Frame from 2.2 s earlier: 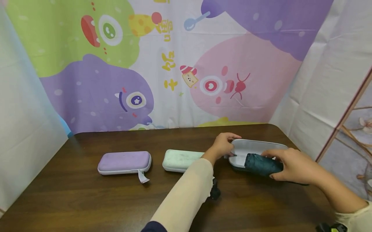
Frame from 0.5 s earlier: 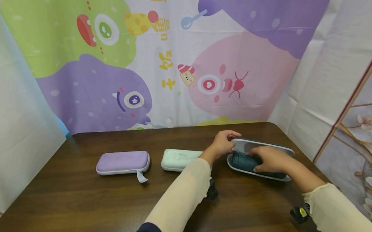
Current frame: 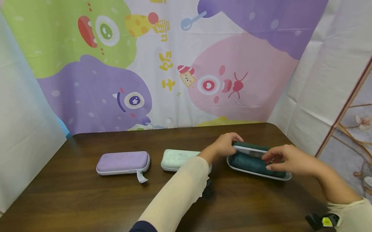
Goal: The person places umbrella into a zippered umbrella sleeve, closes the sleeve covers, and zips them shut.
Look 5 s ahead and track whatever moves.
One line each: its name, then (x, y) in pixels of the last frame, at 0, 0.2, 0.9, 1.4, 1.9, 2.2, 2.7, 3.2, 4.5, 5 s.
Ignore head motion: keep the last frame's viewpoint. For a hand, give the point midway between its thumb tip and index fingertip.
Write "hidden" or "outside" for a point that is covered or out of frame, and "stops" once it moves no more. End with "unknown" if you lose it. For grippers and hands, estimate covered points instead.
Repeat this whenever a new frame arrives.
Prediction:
dark green zippered umbrella case: (259, 160) (260, 161) (260, 166) (260, 166) (259, 166) (259, 167) (258, 166) (257, 164) (239, 156) (235, 149)
left hand: (234, 145) (239, 149) (241, 156) (238, 156) (239, 154) (239, 154) (238, 152) (240, 148) (221, 134) (214, 125)
right hand: (258, 161) (268, 152) (270, 161) (270, 164) (270, 164) (270, 163) (269, 156) (263, 154) (247, 161) (240, 157)

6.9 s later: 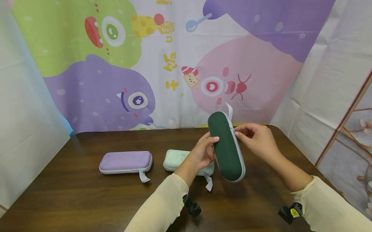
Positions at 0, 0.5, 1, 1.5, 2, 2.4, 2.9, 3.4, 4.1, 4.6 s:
dark green zippered umbrella case: (227, 146) (225, 149) (217, 142) (212, 138) stops
left hand: (216, 133) (214, 135) (205, 133) (200, 129) (196, 125) (194, 126) (194, 126) (191, 128) (190, 130) (190, 131)
right hand: (232, 131) (232, 133) (230, 140) (231, 142) (235, 142) (236, 146) (235, 153) (233, 155) stops

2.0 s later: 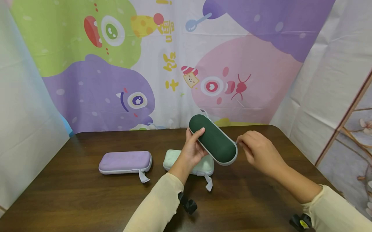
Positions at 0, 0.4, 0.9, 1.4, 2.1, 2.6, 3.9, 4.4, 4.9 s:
dark green zippered umbrella case: (213, 139) (212, 139) (211, 139) (210, 138) (210, 139) (210, 140) (220, 138) stops
left hand: (196, 125) (194, 126) (194, 126) (191, 128) (190, 130) (190, 131) (195, 129) (200, 133) (199, 133)
right hand: (235, 142) (236, 146) (235, 153) (233, 155) (231, 155) (232, 157) (252, 143) (255, 143) (253, 147)

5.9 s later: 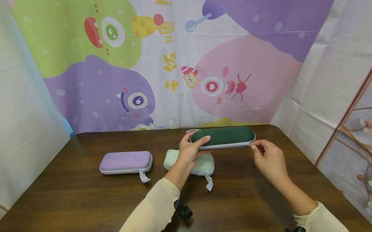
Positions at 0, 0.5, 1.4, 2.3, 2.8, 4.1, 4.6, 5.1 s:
dark green zippered umbrella case: (223, 137) (228, 137) (235, 140) (238, 139) (233, 139) (225, 150) (219, 148) (212, 143)
left hand: (203, 134) (208, 135) (212, 138) (215, 138) (223, 145) (207, 131) (202, 130) (193, 130)
right hand: (248, 146) (242, 145) (232, 146) (237, 141) (241, 137) (235, 141) (236, 145) (237, 145)

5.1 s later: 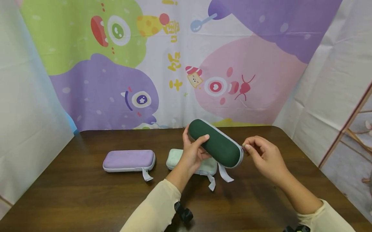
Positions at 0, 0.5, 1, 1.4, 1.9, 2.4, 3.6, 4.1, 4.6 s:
dark green zippered umbrella case: (216, 143) (218, 142) (226, 146) (223, 148) (217, 141) (220, 139) (231, 146) (244, 158) (251, 162)
left hand: (196, 129) (194, 130) (195, 133) (194, 136) (190, 134) (194, 133) (208, 137) (221, 146) (231, 150)
right hand: (240, 146) (244, 141) (256, 139) (255, 140) (251, 144) (247, 148) (256, 153) (253, 156) (252, 157)

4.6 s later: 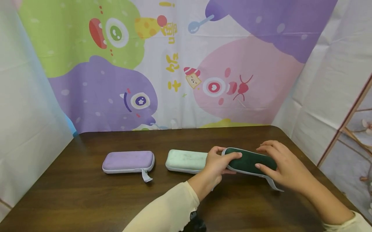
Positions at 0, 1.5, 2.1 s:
left hand: (230, 150) (234, 156) (215, 156)
right hand: (251, 157) (240, 156) (235, 160)

